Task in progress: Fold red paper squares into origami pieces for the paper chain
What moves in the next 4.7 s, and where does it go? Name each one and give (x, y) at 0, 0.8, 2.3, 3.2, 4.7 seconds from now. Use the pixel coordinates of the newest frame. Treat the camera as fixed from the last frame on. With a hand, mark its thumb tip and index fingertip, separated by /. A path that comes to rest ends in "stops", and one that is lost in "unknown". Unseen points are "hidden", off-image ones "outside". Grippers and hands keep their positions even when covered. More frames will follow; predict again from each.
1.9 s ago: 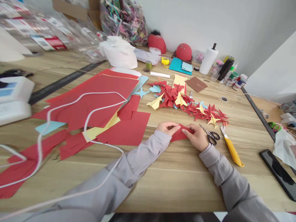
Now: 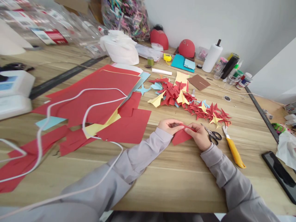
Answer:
red origami paper: (180, 137) (181, 137) (184, 138) stops

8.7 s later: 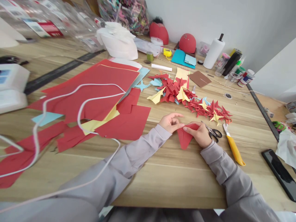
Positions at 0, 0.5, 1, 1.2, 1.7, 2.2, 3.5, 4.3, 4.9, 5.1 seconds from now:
red origami paper: (185, 137) (185, 136) (184, 137) (184, 137) (187, 135) (187, 134) (180, 133) (179, 135) (180, 138) (180, 139)
left hand: (186, 126)/(184, 118) (186, 129)/(180, 123) (186, 130)/(182, 124) (186, 130)/(181, 123) (186, 128)/(181, 121) (183, 126)/(183, 119) (182, 122)/(180, 117) (186, 128)/(183, 121) (186, 127)/(186, 120) (186, 129)/(186, 120)
right hand: (182, 129)/(185, 129) (182, 128)/(185, 129) (183, 129)/(184, 129) (184, 129)/(184, 129) (185, 127)/(185, 128) (187, 126)/(186, 128) (186, 128)/(187, 128) (182, 129)/(184, 132) (183, 129)/(186, 135) (183, 130)/(188, 135)

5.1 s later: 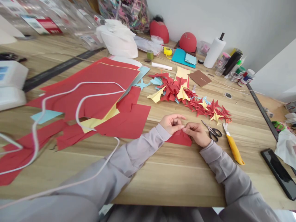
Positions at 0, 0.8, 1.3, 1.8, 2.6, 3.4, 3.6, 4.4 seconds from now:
red origami paper: (180, 138) (179, 131) (189, 121) (192, 122) (187, 118) (186, 116) (186, 114) (186, 117)
left hand: (186, 128)/(186, 119) (184, 122)/(183, 114) (185, 121)/(182, 115) (186, 121)/(184, 123) (184, 125)/(183, 125) (186, 124)/(183, 123) (186, 122)/(183, 121) (187, 129)/(185, 125)
right hand: (183, 129)/(188, 134) (181, 129)/(186, 131) (186, 125)/(184, 121) (185, 125)/(186, 122) (185, 126)/(190, 114) (190, 122)/(191, 114) (188, 122)/(192, 112) (185, 126)/(189, 115)

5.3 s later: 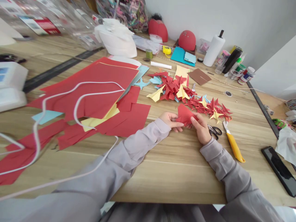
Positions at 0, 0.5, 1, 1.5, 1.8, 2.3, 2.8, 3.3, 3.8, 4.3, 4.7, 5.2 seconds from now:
right hand: (191, 117)/(189, 115) (188, 120)/(192, 110) (186, 123)/(191, 110) (187, 121)/(191, 110) (186, 123)/(191, 111) (186, 122)/(190, 113) (187, 120)/(191, 112) (186, 123)/(190, 113) (186, 123)/(190, 114) (188, 122)/(191, 110) (185, 124)/(190, 116) (186, 125)/(188, 123)

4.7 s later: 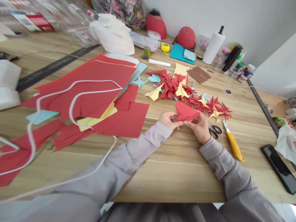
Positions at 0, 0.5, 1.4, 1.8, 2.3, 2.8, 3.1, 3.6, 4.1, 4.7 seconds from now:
right hand: (184, 123)/(190, 115) (185, 124)/(187, 122) (186, 123)/(188, 121) (185, 123)/(188, 121) (186, 123)/(187, 120) (187, 122)/(186, 120) (189, 120)/(190, 115) (185, 122)/(186, 115) (191, 116)/(189, 114) (188, 118)/(188, 117)

